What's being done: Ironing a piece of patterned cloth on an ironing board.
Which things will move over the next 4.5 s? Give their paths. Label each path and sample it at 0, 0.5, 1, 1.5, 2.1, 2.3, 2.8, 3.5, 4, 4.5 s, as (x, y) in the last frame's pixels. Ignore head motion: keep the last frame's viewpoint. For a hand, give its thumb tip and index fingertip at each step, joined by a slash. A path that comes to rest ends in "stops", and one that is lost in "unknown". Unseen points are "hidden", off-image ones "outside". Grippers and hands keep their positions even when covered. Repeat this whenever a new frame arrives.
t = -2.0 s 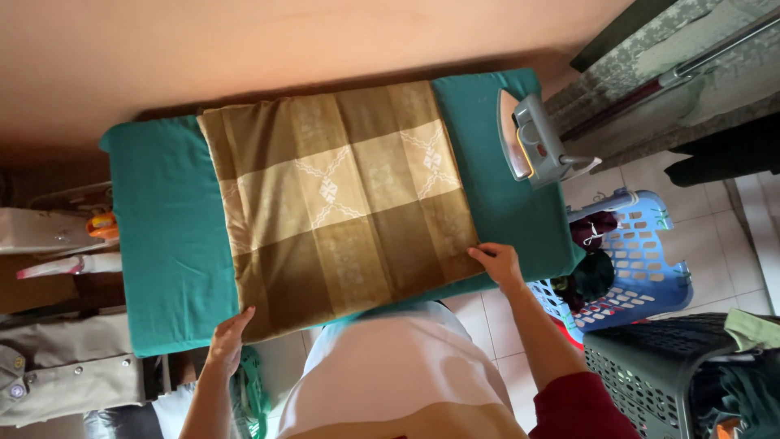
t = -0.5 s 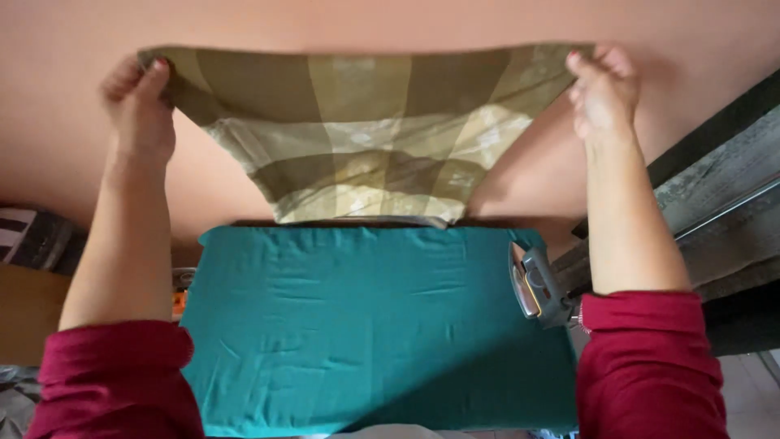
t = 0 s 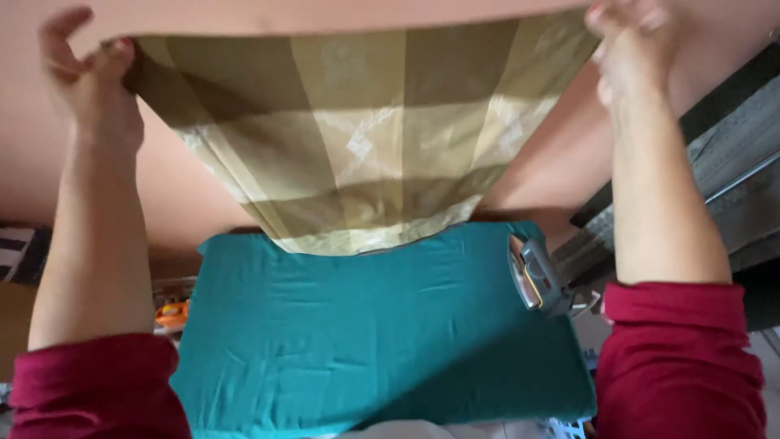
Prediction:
brown checked cloth: (366, 137) (376, 144) (391, 137) (405, 121) (394, 155) (388, 156) (357, 147) (394, 313) (355, 160) (363, 102)
left hand: (123, 56)/(87, 24) (138, 45)/(110, 18) (153, 25)/outside (174, 8)/(159, 4) (178, 38)/(162, 21) (198, 52)/(184, 37) (97, 124)/(87, 137) outside (160, 101)/(153, 103) outside/(116, 5)
right hand: (603, 7)/outside (611, 24)/(627, 22) (674, 28)/(696, 26) outside (617, 12)/(635, 0) (574, 17)/(578, 8) (643, 132)/(651, 122) (586, 422)/(586, 409) (605, 91)/(614, 70) outside

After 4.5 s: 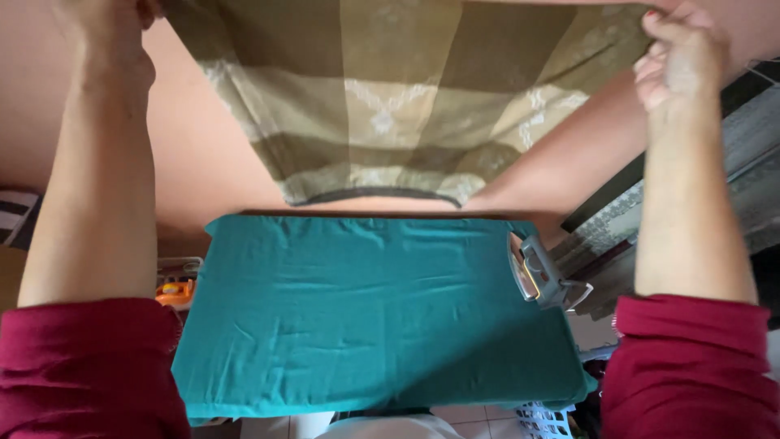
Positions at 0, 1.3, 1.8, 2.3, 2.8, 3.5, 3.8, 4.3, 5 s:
brown checked cloth: (384, 104) (377, 165) (375, 102) (379, 320) (371, 280) (377, 282) (378, 299) (372, 307) (370, 303)
left hand: outside (185, 50)/(172, 23) (156, 17)/(144, 17) outside (224, 302)/(226, 296) (263, 361)/(253, 359) (255, 406)/(244, 405) (332, 364)/(324, 338) (414, 361)/(413, 327)
right hand: (652, 17)/(671, 13) (584, 48)/(598, 40) (641, 56)/(665, 35) (588, 433)/(598, 425) (540, 295)/(546, 292) (498, 358)/(502, 354) (516, 387)/(518, 383) (432, 351)/(451, 319) (472, 309)/(482, 301)

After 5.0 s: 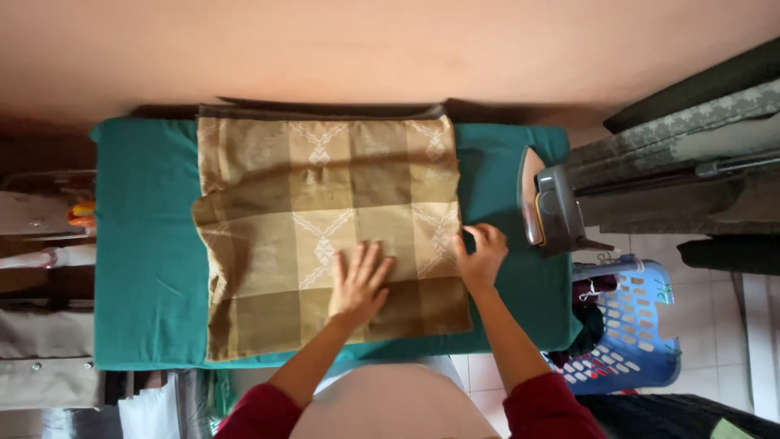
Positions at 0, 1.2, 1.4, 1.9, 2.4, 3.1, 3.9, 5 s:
grey corded clothes iron: (550, 205) (550, 205) (550, 205) (550, 205) (550, 205) (550, 205) (550, 189) (420, 304)
left hand: (385, 292)/(384, 256) (425, 285)/(425, 243) (424, 285)/(421, 243) (424, 284)/(427, 244) (425, 282)/(427, 242) (424, 286)/(424, 244) (466, 269)/(465, 230) (346, 293)/(336, 255)
right hand: (454, 236)/(467, 228) (456, 227)/(460, 227) (457, 229)/(460, 228) (453, 231)/(450, 227) (450, 226)/(453, 221) (444, 225)/(450, 224) (541, 166)/(570, 166) (402, 300)/(426, 297)

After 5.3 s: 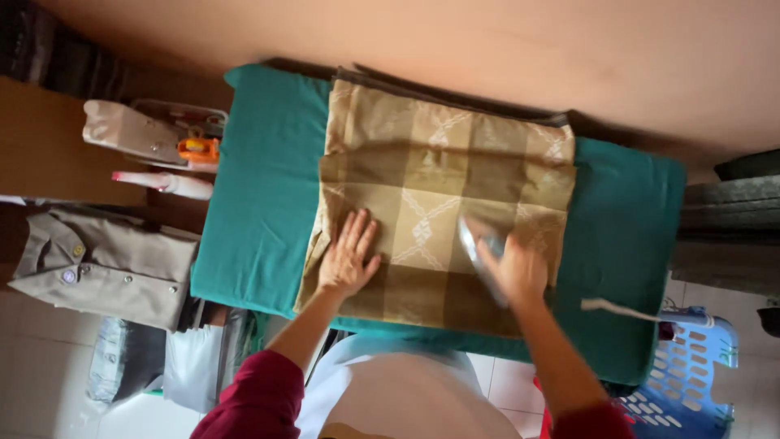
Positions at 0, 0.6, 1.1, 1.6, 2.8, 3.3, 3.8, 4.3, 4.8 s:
brown checked cloth: (439, 207) (444, 200) (437, 195) (435, 191) (417, 194) (433, 204) stops
grey corded clothes iron: (494, 259) (464, 237) (421, 250) (386, 210) (326, 239) (329, 291) (308, 268) (330, 272) (353, 217)
left hand: (380, 258)/(373, 220) (334, 207)/(323, 195) (346, 191)/(327, 165) (331, 193)/(313, 182) (300, 300)/(298, 300) (288, 310)/(285, 307) (314, 327)/(304, 310) (298, 319)/(293, 307) (285, 316)/(274, 307)
right hand: (479, 246)/(506, 252) (440, 224)/(470, 222) (391, 255)/(413, 239) (358, 209)/(380, 199) (292, 237)/(320, 226) (297, 302)/(321, 283) (276, 283)/(300, 262) (297, 279)/(321, 263) (321, 226)/(348, 208)

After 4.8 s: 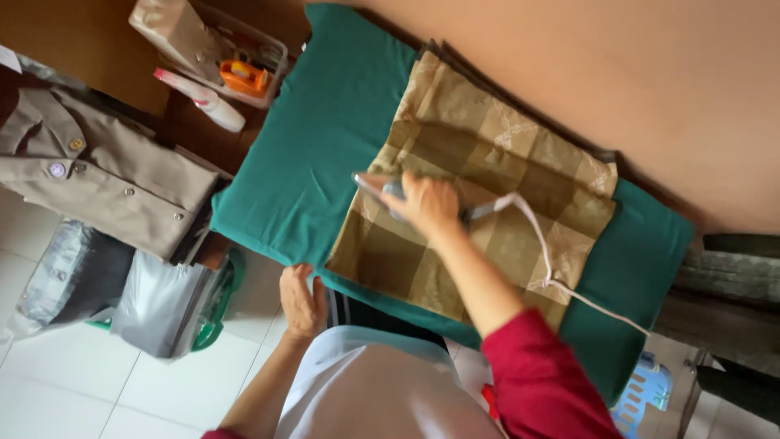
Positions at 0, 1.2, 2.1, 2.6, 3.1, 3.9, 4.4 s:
grey corded clothes iron: (408, 198) (481, 289) (527, 327) (590, 287) (555, 277) (470, 203) (433, 182)
left hand: (316, 276)/(310, 264) (422, 233)/(412, 198) (461, 271)/(468, 234) (459, 272)/(464, 235) (456, 254)/(466, 220) (394, 201)/(395, 169) (361, 241)/(366, 226)
right hand: (380, 197)/(409, 187) (456, 291)/(470, 272) (508, 331)/(526, 333) (576, 272)/(596, 282) (531, 273)/(536, 257) (441, 195)/(454, 188) (406, 176)/(428, 176)

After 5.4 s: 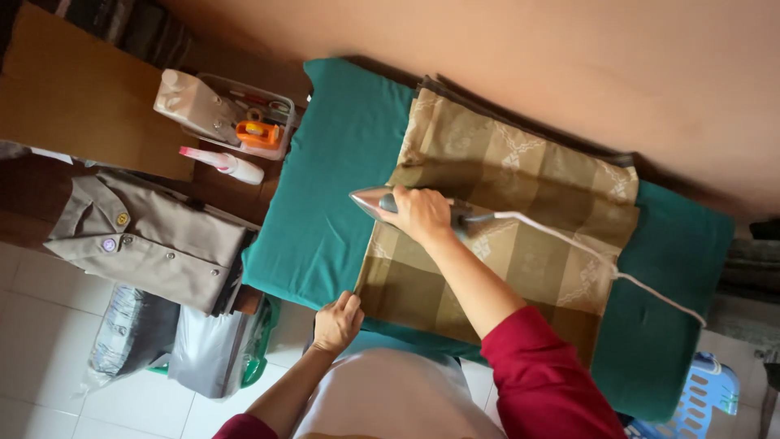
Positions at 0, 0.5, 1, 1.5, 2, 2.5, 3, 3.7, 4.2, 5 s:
grey corded clothes iron: (405, 209) (424, 289) (422, 237) (572, 269) (565, 310) (595, 277) (484, 328) (463, 260) (392, 281) (442, 328)
left hand: (357, 308)/(353, 308) (356, 311)/(354, 309) (403, 235)/(393, 206) (442, 241)/(437, 202) (439, 240)/(434, 201) (439, 242)/(434, 204) (415, 258)/(413, 222) (377, 285)/(378, 252) (325, 270)/(303, 241) (428, 257)/(415, 219)
right hand: (373, 212)/(404, 203) (397, 296)/(418, 284) (401, 230)/(417, 224) (552, 259)/(576, 264) (542, 316)/(558, 317) (577, 265)/(600, 275) (460, 336)/(477, 327) (437, 253)/(448, 242) (361, 285)/(380, 268) (416, 332)/(432, 318)

